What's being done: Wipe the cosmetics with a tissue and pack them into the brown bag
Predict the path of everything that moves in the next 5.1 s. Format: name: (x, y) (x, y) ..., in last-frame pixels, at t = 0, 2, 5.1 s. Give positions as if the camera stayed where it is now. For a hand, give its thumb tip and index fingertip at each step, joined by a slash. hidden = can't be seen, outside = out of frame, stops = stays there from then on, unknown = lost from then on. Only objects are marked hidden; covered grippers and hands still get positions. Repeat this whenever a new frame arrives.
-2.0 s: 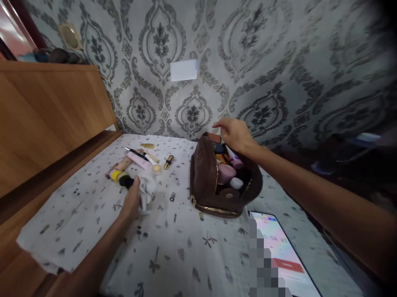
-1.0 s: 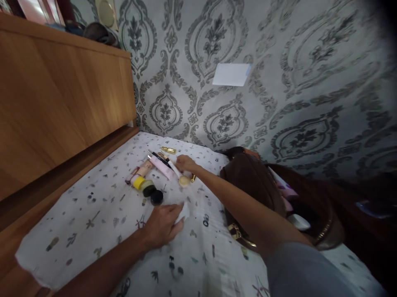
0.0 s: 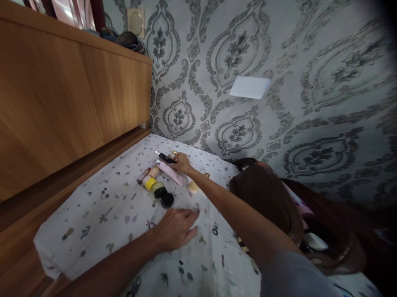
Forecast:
black cosmetic tube: (167, 158) (210, 245) (207, 220)
right hand: (170, 163)/(171, 161) (209, 258)/(210, 255) (204, 270)/(206, 259)

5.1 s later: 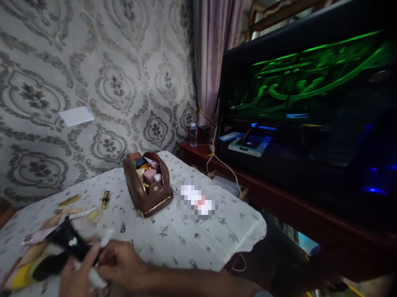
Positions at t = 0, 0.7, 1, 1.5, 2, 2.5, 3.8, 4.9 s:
white tissue: (99, 260) (111, 274) (114, 265) (131, 196) hidden hidden hidden hidden
black cosmetic tube: (72, 242) (118, 233) (126, 226) (152, 147) (147, 149) (141, 158) (136, 162) hidden
left hand: (104, 244)/(100, 237) (120, 242)/(119, 252) (115, 223)/(121, 237) (131, 191)/(132, 199) (140, 168)/(139, 171) (138, 173)/(136, 176) (137, 171)/(135, 177) (94, 209)/(97, 209)
right hand: (86, 278)/(98, 265) (121, 223)/(124, 224) (132, 208)/(139, 214) (156, 138)/(161, 146) (149, 141)/(148, 144) (144, 154)/(143, 157) (140, 163)/(140, 165) (139, 170)/(141, 174)

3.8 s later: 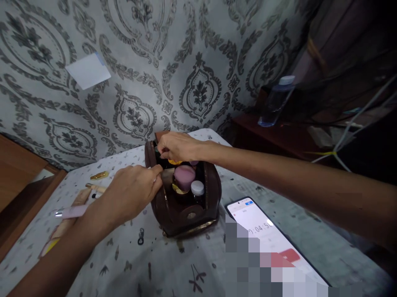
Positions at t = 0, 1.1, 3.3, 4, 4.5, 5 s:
pink tube with silver cap: (72, 212) (72, 212) (88, 288) (108, 265) (97, 288) (99, 253)
left hand: (157, 174)/(156, 180) (102, 212)/(109, 209) unknown
right hand: (164, 156)/(164, 158) (160, 178)/(163, 183) outside outside/(96, 275) outside outside

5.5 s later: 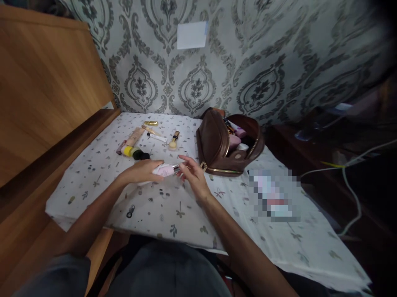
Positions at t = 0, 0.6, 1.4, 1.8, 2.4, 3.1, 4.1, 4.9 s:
white tissue: (158, 172) (156, 173) (138, 179) (149, 183) (134, 174) (148, 169) (146, 163) (164, 173)
pink tube with silver cap: (166, 170) (162, 182) (157, 180) (163, 181) (157, 179) (163, 175) (164, 175) (176, 159)
left hand: (165, 178)/(162, 173) (159, 165)/(160, 167) (140, 176)/(141, 168) (144, 186)/(150, 178) (132, 174)/(136, 168) (144, 173)/(148, 167) (144, 159)/(145, 160) (174, 170)/(176, 163)
right hand: (178, 166)/(176, 160) (170, 187)/(171, 183) (171, 188)/(169, 178) (171, 188)/(169, 183) (171, 186)/(169, 180) (175, 180)/(173, 180) (176, 179)/(176, 184) (181, 178)/(183, 176)

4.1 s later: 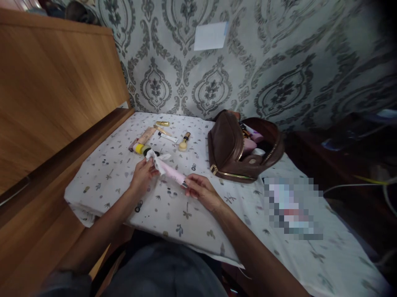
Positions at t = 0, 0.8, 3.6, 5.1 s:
white tissue: (156, 160) (173, 172) (234, 188) hidden
pink tube with silver cap: (172, 173) (186, 158) (245, 135) (247, 130)
left hand: (154, 156)/(155, 158) (184, 169)/(185, 163) (232, 187)/(227, 187) (159, 128)/(164, 129)
right hand: (185, 178)/(184, 183) (190, 177)/(192, 177) (247, 129)/(243, 127) unknown

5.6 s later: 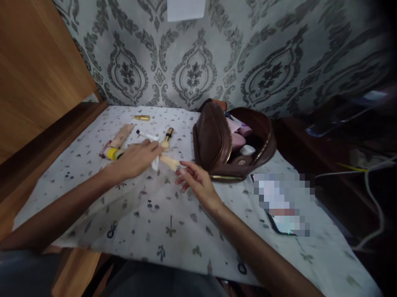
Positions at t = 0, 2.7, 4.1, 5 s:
white tissue: (155, 162) hidden (153, 183) (160, 181)
slim beige tube: (170, 163) (172, 185) (169, 195) (176, 188)
right hand: (179, 170)/(176, 165) (177, 187)/(173, 186) (173, 195)/(168, 189) (180, 188)/(176, 187)

